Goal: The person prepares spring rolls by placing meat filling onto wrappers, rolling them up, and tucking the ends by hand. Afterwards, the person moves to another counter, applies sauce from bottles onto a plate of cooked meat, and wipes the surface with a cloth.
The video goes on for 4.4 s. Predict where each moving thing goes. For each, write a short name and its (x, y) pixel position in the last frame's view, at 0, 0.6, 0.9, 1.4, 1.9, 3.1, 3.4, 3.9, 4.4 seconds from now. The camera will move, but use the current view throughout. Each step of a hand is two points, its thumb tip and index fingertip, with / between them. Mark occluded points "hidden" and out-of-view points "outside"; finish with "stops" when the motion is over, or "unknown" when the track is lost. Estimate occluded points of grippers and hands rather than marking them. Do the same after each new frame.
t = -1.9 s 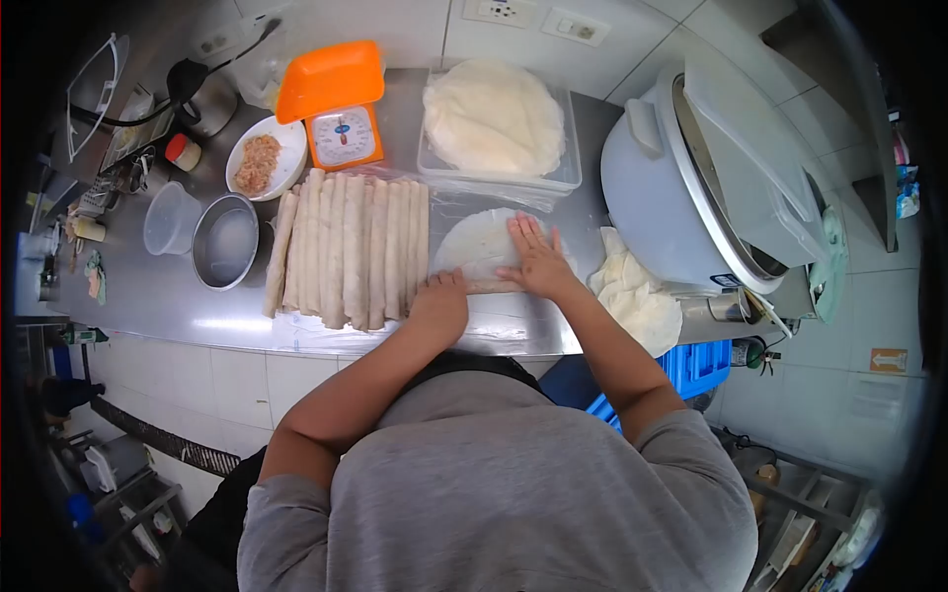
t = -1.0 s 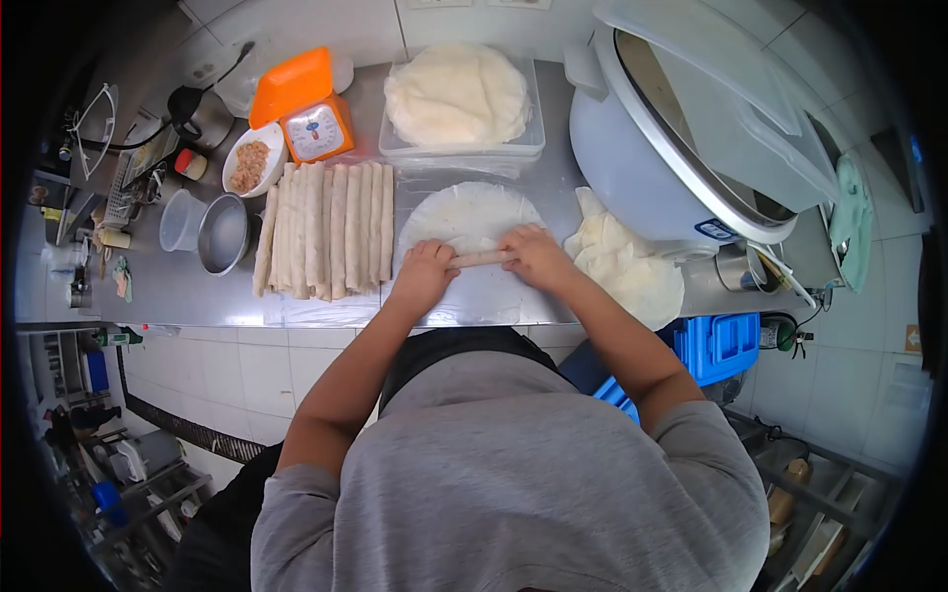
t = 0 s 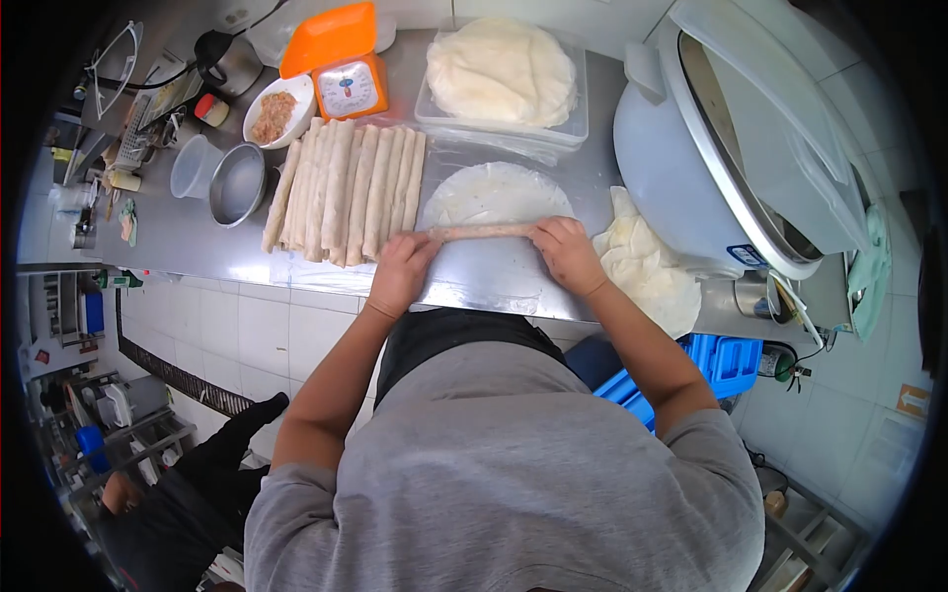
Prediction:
spring roll: (486, 231) (493, 223) (494, 213) (504, 208) (502, 195) (500, 158) (485, 153) (472, 156) (484, 211)
left hand: (429, 258)/(435, 241) (441, 232)/(438, 222) (431, 212)/(427, 206) (473, 223)/(480, 205) (488, 208)/(494, 199) (484, 175)/(494, 146) (476, 121)/(474, 110) (513, 141)/(500, 149) (528, 234)/(498, 236)
right hand: (546, 245)/(533, 232) (544, 221)/(542, 218) (546, 205)/(555, 207) (535, 215)/(532, 206) (523, 207)/(520, 197) (515, 166)/(509, 149) (520, 185)/(511, 188) (497, 217)/(505, 136) (602, 144)/(502, 167)

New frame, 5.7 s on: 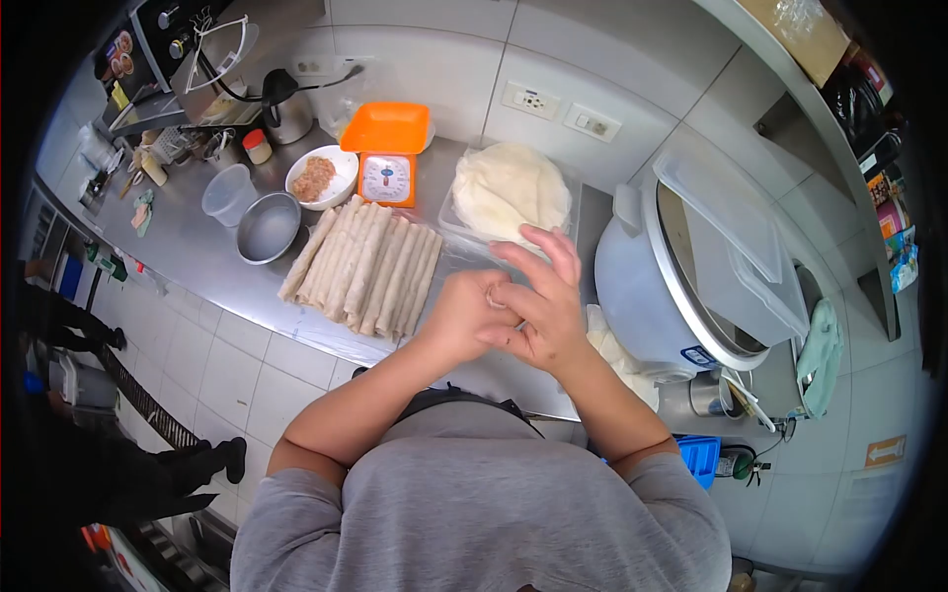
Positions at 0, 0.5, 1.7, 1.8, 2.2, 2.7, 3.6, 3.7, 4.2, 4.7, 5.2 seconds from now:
spring roll: (492, 306) (487, 310) (288, 263) (259, 275) (261, 284) (240, 314) (346, 238) (339, 240) (342, 241) (350, 255) (350, 255)
thin round wrapper: hidden hidden hidden hidden hidden hidden (510, 187) (510, 187) (522, 185) (509, 314) (506, 319)
left hand: (518, 310)/(503, 312) (525, 307)/(517, 314) (201, 228)/(224, 195) (196, 240)/(204, 237) (225, 283)/(229, 279) (215, 326)/(215, 328) (342, 241)/(338, 220) (334, 244)/(331, 226) (348, 247)/(347, 212) (448, 321)/(456, 326) (461, 324)/(459, 330)
right hand: (480, 340)/(487, 285) (504, 343)/(496, 294) (240, 301)/(246, 286) (225, 304)/(231, 275) (173, 331)/(175, 279) (169, 324)/(191, 303) (519, 267)/(529, 251) (524, 246)/(534, 234) (527, 197)/(524, 195) (484, 347)/(493, 338) (465, 349)/(477, 345)

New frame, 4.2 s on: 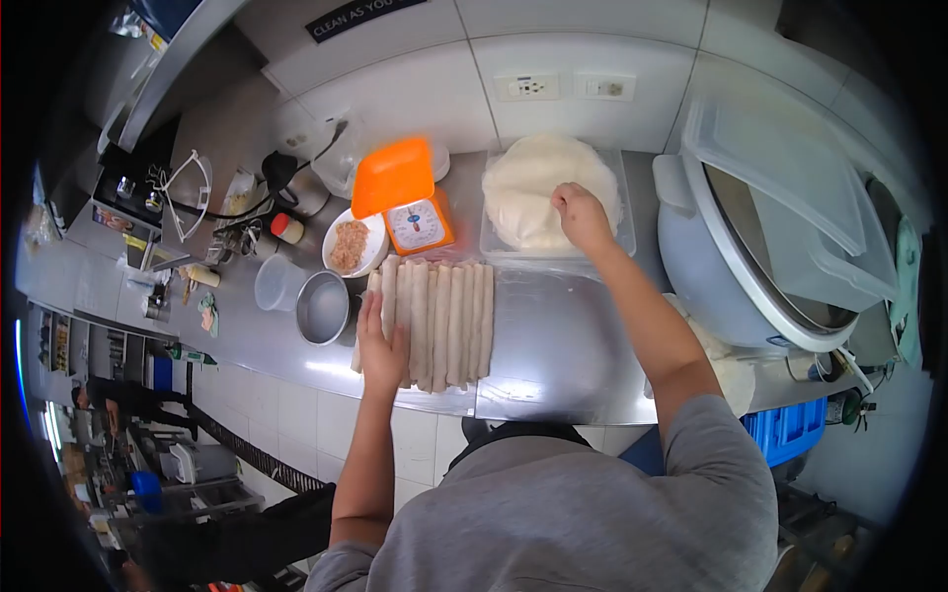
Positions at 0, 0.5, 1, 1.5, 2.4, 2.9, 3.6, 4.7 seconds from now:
thin round wrapper: (548, 192) (573, 342) (575, 340) (569, 344) (474, 360) (523, 199) (576, 277) (571, 365)
thin round wrapper: hidden (565, 335) (564, 336) (558, 338) (689, 371) (563, 232) (553, 189) (553, 189)
left hand: (390, 323)/(376, 292) (517, 356)/(527, 356) (529, 356)/(530, 361) (536, 376)/(536, 378) (423, 300)/(437, 299) (464, 160)/(497, 102) (497, 269)/(496, 225) (551, 408)/(561, 370)
right hand: (560, 202)/(556, 201) (554, 381)/(562, 368) (538, 383)/(550, 375) (549, 372)/(548, 374) (741, 345)/(732, 338) (643, 183)/(632, 178) (639, 278)/(640, 265) (668, 324)/(666, 316)

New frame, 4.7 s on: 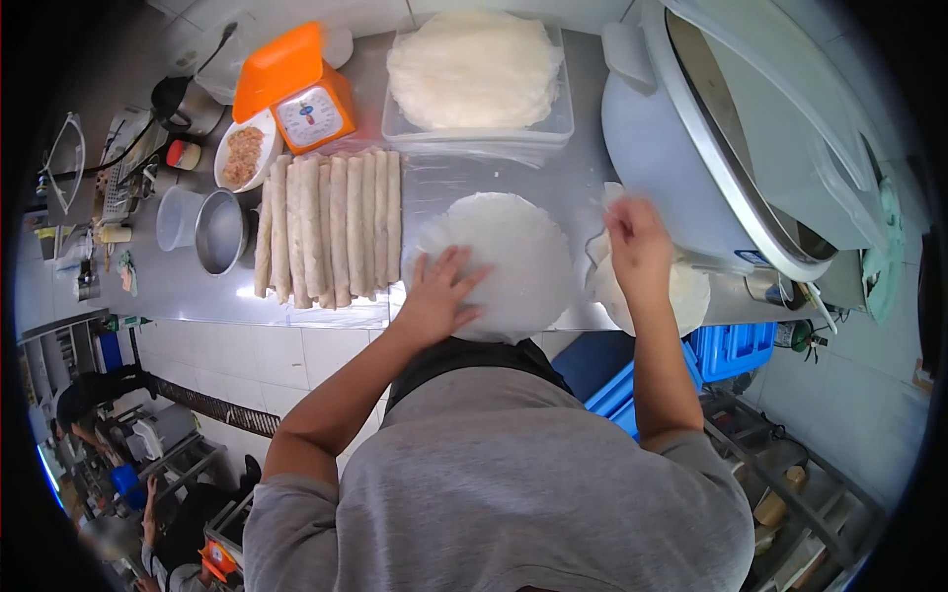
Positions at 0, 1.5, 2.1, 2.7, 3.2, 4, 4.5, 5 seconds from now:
thin round wrapper: (496, 263) hidden hidden hidden (489, 225) stops
portion of minced meat filling: hidden (245, 157) (212, 83) (265, 74) (265, 74) (265, 74) (265, 74) (277, 73)
left hand: (476, 315)/(485, 269) (207, 333)/(197, 315) (201, 318)/(195, 301) (203, 319)/(199, 303) (209, 331)/(206, 315) (205, 320)/(203, 304) stops
right hand: (618, 218)/(614, 208) (258, 157)/(251, 148) (220, 84)/(219, 68) (200, 115)/(210, 108) (241, 150)/(250, 144) (233, 77)/(236, 72) (260, 47)/(265, 46) (278, 78)/(281, 69)

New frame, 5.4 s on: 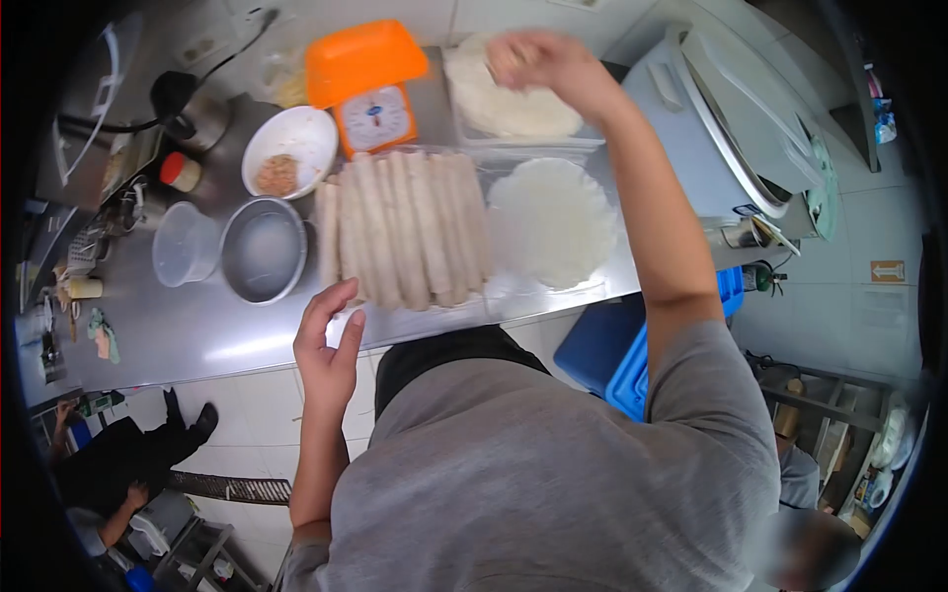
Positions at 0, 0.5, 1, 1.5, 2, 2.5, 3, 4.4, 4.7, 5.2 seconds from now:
portion of minced meat filling: (511, 67) (556, 241) (551, 241) (567, 242) (578, 239) (535, 245) (546, 239) (557, 240) (557, 240) (543, 242)
left hand: (359, 314)/(351, 287) (557, 243)/(559, 222) (541, 253)/(544, 229) (571, 244)/(573, 230) (594, 243)/(596, 227) (544, 254)/(543, 234) (549, 250)/(548, 218) (317, 331)/(308, 308) (495, 284)/(500, 266) (543, 252)/(542, 237)
right hand: (503, 80)/(494, 55) (562, 243)/(559, 227) (565, 252)/(556, 217) (577, 251)/(573, 219) (597, 250)/(597, 230) (568, 248)/(563, 235) (546, 206)/(539, 177) (377, 138)/(364, 132) (579, 209)/(574, 203) (565, 252)/(558, 236)

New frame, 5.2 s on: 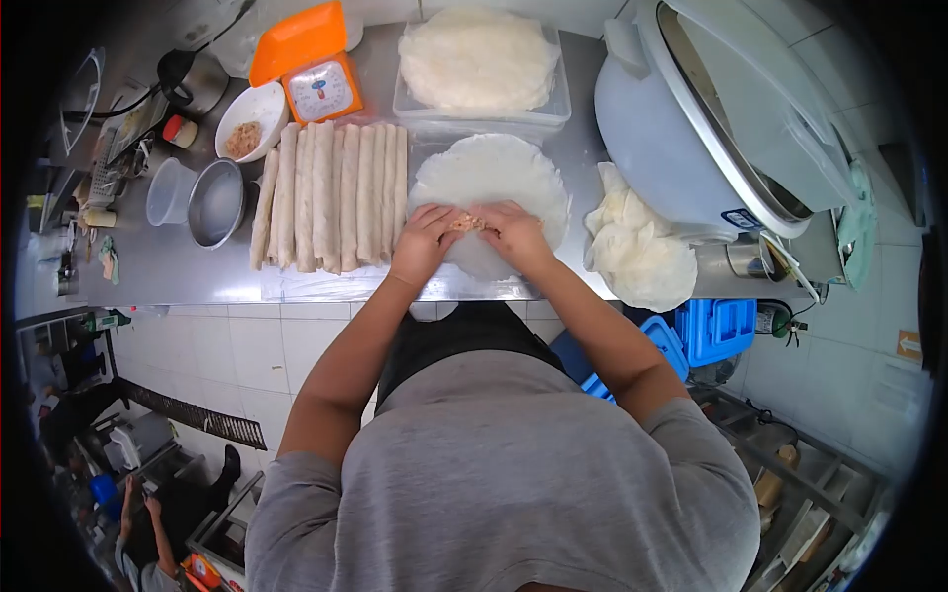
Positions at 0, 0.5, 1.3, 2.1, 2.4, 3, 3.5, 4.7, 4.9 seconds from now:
portion of minced meat filling: (471, 223) (462, 223) (514, 224) (494, 221) (501, 227) (480, 226) (461, 224) (413, 221) (452, 223)
left hand: (458, 233)/(457, 216) (438, 228)/(439, 212) (500, 241)/(499, 227) (543, 239)/(538, 233) (464, 244)/(466, 225) (436, 238)/(442, 214) (429, 229)/(429, 219) (235, 247)/(232, 229) (414, 252)/(421, 230)
right hand: (484, 236)/(477, 217) (481, 234)/(473, 184) (522, 233)/(518, 201) (550, 237)/(549, 218) (539, 243)/(539, 212) (475, 238)/(462, 208) (467, 214)/(460, 192) (400, 165)/(400, 159) (481, 227)/(478, 208)

